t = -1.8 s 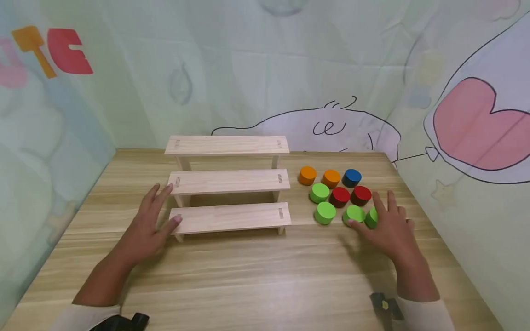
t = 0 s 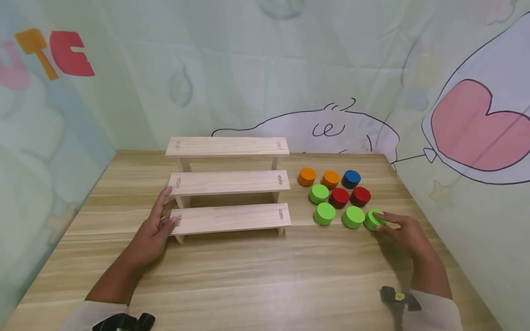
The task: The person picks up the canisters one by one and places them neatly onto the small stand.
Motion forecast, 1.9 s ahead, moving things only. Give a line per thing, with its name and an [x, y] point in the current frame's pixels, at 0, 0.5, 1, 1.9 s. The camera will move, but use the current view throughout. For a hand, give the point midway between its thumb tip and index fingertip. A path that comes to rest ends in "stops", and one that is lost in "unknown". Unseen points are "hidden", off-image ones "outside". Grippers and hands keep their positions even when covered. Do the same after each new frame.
green round canister: [375, 219] [383, 213] [376, 199] [336, 172]
right hand: [363, 220] [370, 213] [363, 198] [324, 174]

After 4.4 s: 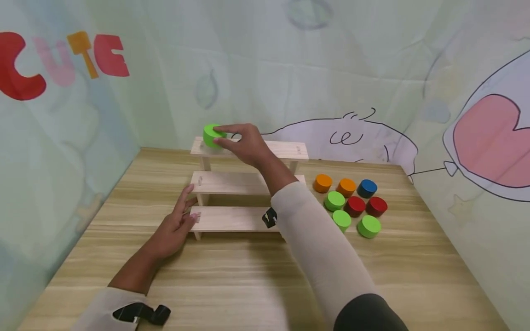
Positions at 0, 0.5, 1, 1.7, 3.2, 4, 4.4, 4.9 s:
right hand: [205, 136] [206, 139] [205, 140] [215, 131] [295, 185] [343, 197] [354, 208] [360, 218]

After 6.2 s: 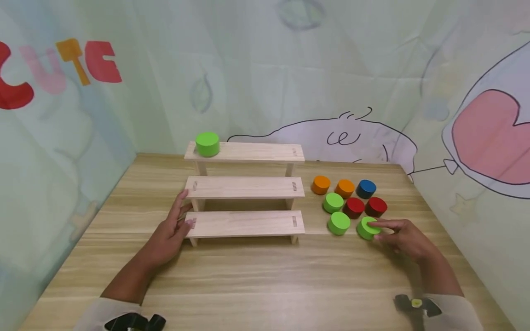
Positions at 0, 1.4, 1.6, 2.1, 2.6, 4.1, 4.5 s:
green round canister: [369, 228] [371, 229] [373, 226] [367, 217] [354, 203] [295, 141] [277, 134]
right hand: [358, 229] [360, 228] [360, 226] [356, 217] [342, 202] [287, 140] [267, 134]

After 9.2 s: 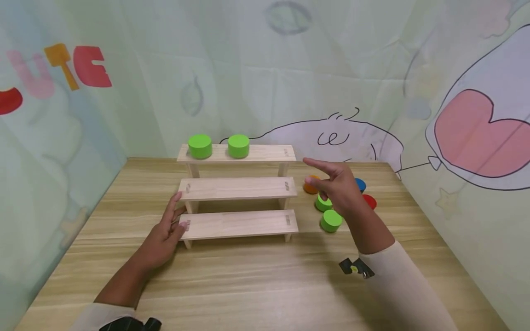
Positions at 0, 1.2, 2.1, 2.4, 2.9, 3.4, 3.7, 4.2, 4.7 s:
right hand: [295, 169] [322, 205] [325, 212] [323, 215] [321, 217] [320, 219] [320, 220] [320, 218] [321, 212]

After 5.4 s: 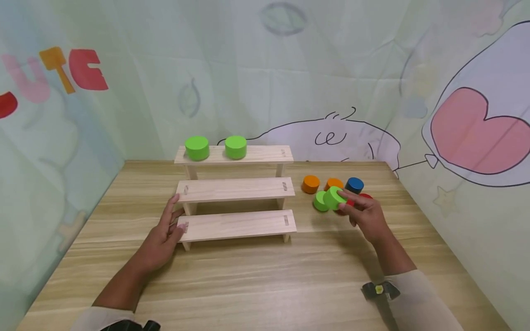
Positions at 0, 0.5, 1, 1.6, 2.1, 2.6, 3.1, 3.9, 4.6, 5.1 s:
green round canister: [335, 198] [336, 187] [327, 168] [300, 147] [282, 141] [276, 145] stops
right hand: [327, 196] [330, 186] [322, 166] [294, 147] [274, 140] [265, 144] [264, 146] [267, 146] [293, 152] [308, 166]

